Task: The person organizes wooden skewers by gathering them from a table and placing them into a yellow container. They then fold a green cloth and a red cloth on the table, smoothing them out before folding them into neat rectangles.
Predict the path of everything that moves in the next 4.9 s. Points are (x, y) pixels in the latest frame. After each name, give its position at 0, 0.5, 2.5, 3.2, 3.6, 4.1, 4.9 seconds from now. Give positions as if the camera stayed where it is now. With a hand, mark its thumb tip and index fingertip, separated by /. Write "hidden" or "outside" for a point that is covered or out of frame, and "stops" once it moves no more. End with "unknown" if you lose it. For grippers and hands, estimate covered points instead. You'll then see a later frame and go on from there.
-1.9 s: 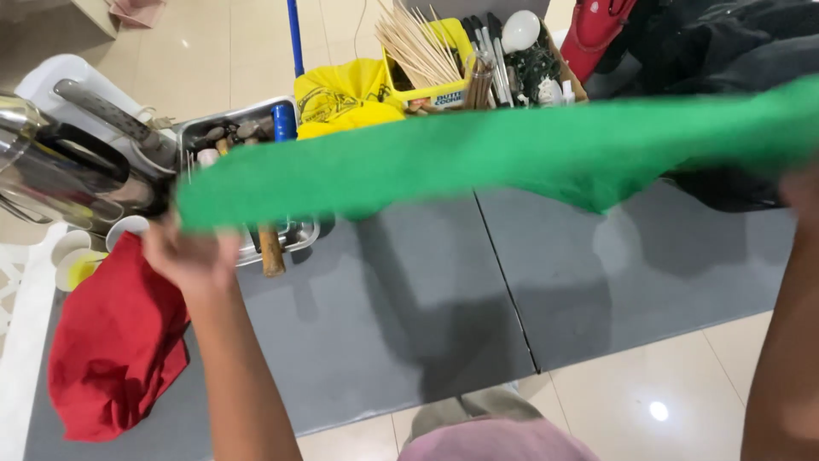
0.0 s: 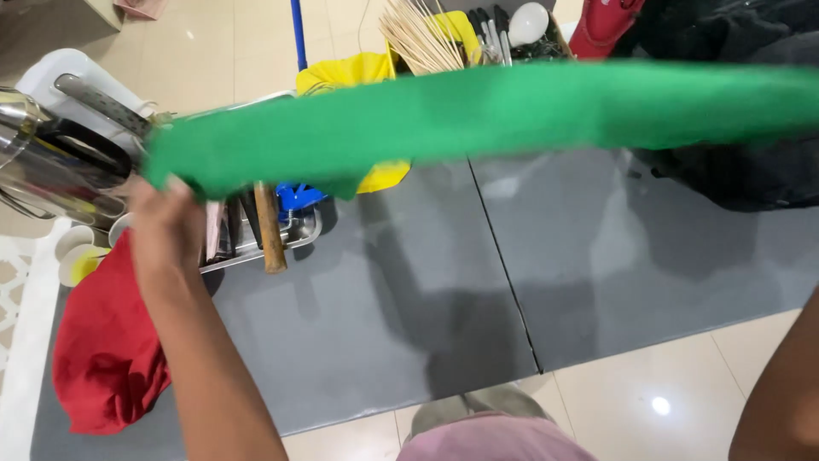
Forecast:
green cloth: (473, 118) (471, 216) (489, 204) (507, 293) (493, 269) (479, 266) (531, 274)
left hand: (185, 181)/(185, 158) (303, 317)/(302, 313) (264, 347)/(263, 348) (306, 414)/(309, 415) (304, 281)/(297, 271) (402, 290)/(371, 265) (452, 296)/(436, 260)

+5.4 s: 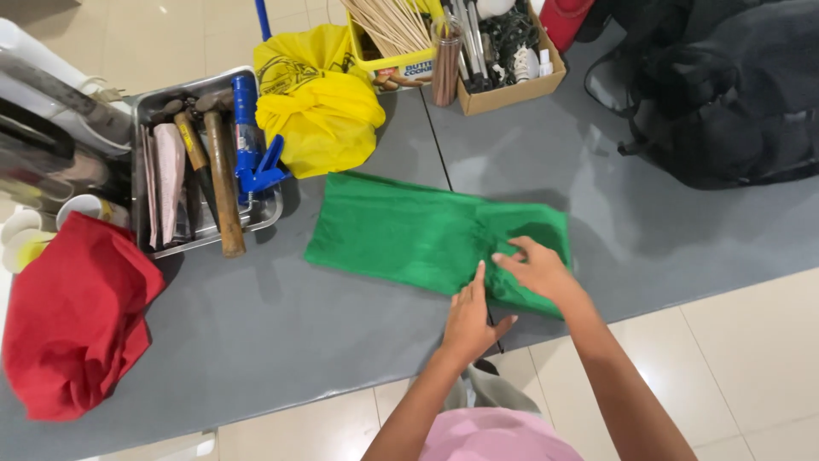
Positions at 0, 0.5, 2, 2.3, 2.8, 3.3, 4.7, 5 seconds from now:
green cloth: (438, 241) (439, 245) (470, 263) (465, 254) (452, 229) (451, 220) (462, 242) (469, 248)
left hand: (516, 320)/(481, 263) (496, 316)/(498, 289) (471, 392)/(491, 360) (460, 377)/(469, 347) (437, 304)/(412, 284) (469, 293)/(455, 259) (431, 287)/(418, 266) (427, 288)/(415, 267)
right hand: (499, 263)/(514, 246) (548, 242)/(558, 227) (576, 361)/(573, 342) (560, 362)/(518, 297) (508, 269)/(518, 259) (479, 290)/(475, 256) (504, 276)/(518, 247) (514, 282)/(528, 253)

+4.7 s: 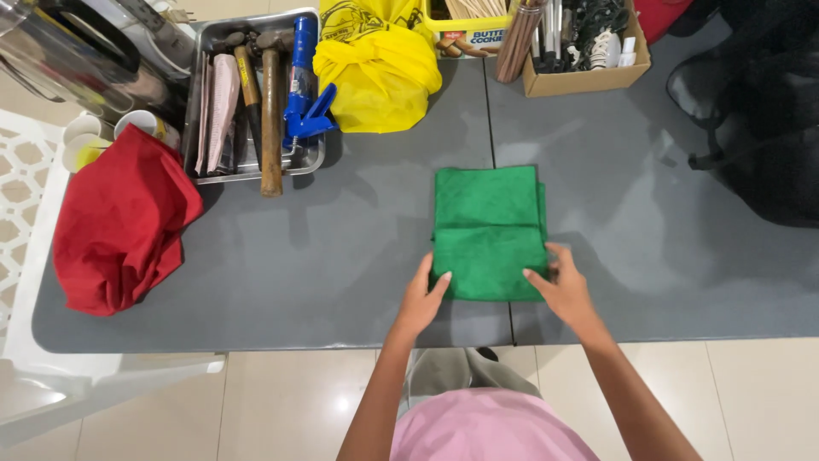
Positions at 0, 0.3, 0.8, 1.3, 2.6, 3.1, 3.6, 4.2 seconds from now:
green cloth: (489, 233) (495, 240) (494, 241) (493, 236) (496, 267) (471, 278) (423, 220) (399, 164)
left hand: (448, 273)/(438, 249) (444, 273)/(435, 249) (436, 268)/(417, 239) (481, 286)/(463, 242) (464, 246)/(437, 239) (429, 239)/(413, 232) (358, 222)/(378, 229) (370, 168)/(339, 158)
right hand: (527, 275)/(548, 248) (536, 284)/(557, 257) (535, 284)/(553, 263) (484, 311)/(497, 260) (527, 260)/(558, 247) (488, 260)/(500, 250) (440, 200)/(440, 186) (418, 212)/(418, 181)

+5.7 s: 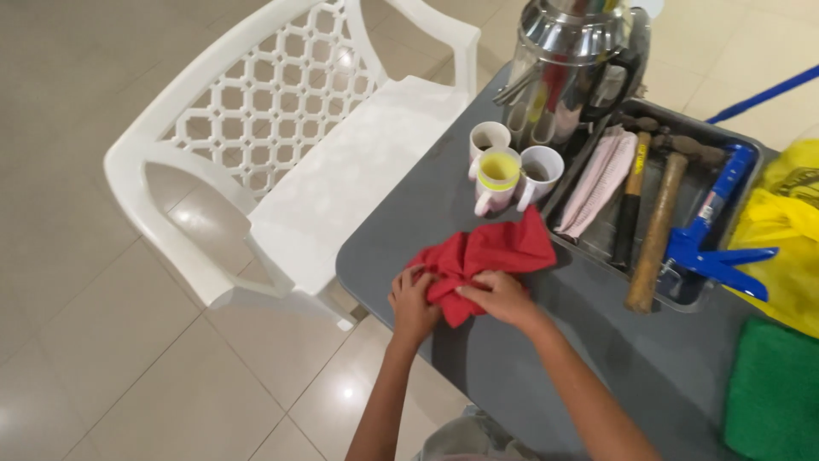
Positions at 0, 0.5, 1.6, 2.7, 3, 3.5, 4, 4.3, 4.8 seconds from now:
red cloth: (480, 260) (600, 359) outside outside outside outside outside outside outside
left hand: (432, 305)/(435, 278) (537, 320)/(532, 299) outside outside outside outside outside outside/(783, 354) outside
right hand: (462, 294)/(473, 296) (636, 334)/(632, 317) outside outside outside outside outside outside outside

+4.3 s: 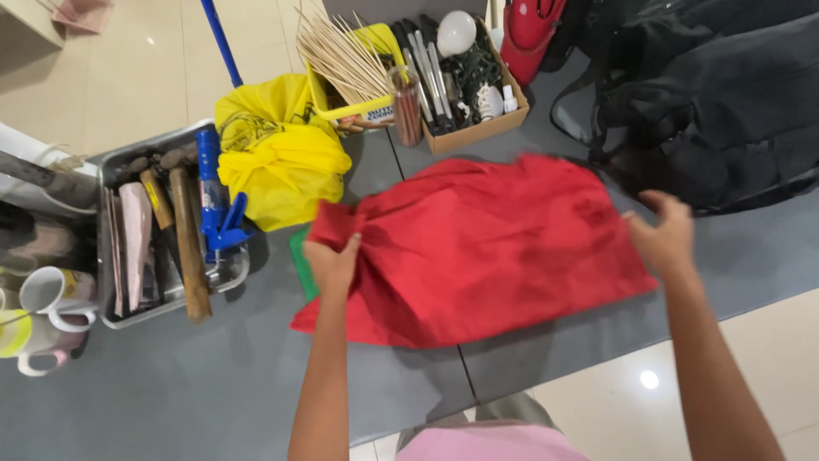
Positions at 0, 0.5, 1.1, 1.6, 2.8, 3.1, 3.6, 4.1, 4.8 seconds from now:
red cloth: (480, 254) (458, 243) (527, 241) (558, 267) (513, 317) (515, 290) (497, 280) stops
left hand: (357, 234)/(319, 229) (398, 279)/(344, 266) (475, 304)/(487, 272) (347, 362)/(353, 358) (310, 444)/(317, 434) (306, 347)/(311, 346) (309, 288)/(310, 291) (474, 282)/(446, 257) (513, 292)/(489, 259)
right hand: (627, 214)/(646, 196) (614, 269)/(618, 259) (733, 277)/(736, 266) (794, 286)/(795, 285) (692, 279)/(693, 279) (672, 221)/(671, 223) (629, 194)/(643, 201) (502, 272)/(500, 240) (641, 252)/(681, 232)

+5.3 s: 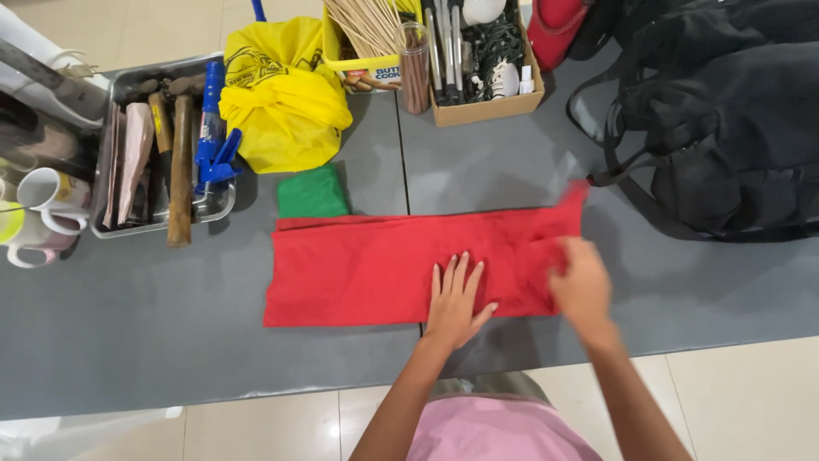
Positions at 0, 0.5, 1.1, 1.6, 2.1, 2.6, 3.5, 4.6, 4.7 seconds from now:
red cloth: (429, 266) (415, 271) (413, 268) (411, 269) (411, 270) (414, 268) (478, 263) (429, 262) (429, 262)
left hand: (496, 304)/(478, 261) (494, 304)/(499, 269) (498, 305)/(493, 283) (506, 324)/(487, 316) (505, 322)/(486, 316) (501, 299)/(486, 261) (532, 299)/(516, 269) (473, 257)/(472, 225) (471, 260)/(465, 225)
right hand: (553, 266)/(560, 241) (508, 314)/(511, 279) (515, 280)/(518, 277) (510, 276)/(515, 264) (487, 236)/(492, 228) (497, 248)/(493, 225) (599, 252)/(602, 233) (511, 271)/(525, 241) (509, 270)/(526, 242)

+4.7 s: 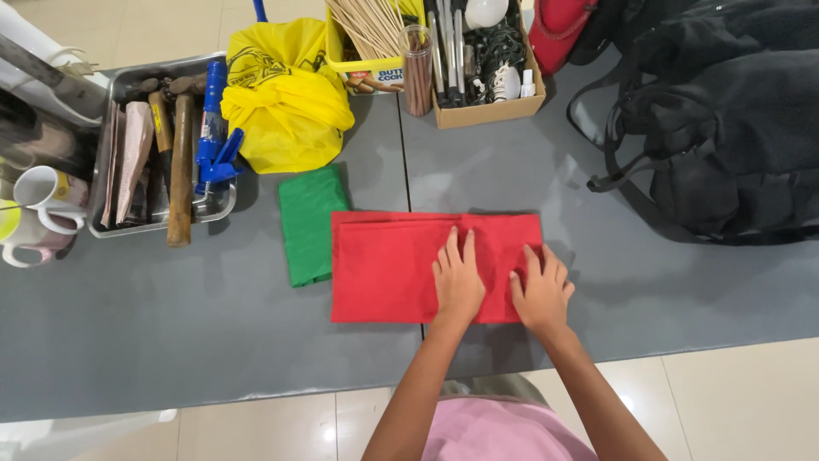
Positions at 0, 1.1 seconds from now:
red cloth: (433, 268) (488, 269)
left hand: (475, 265)/(470, 230) (463, 267)/(461, 254)
right hand: (513, 276)/(529, 249) (539, 249)/(552, 214)

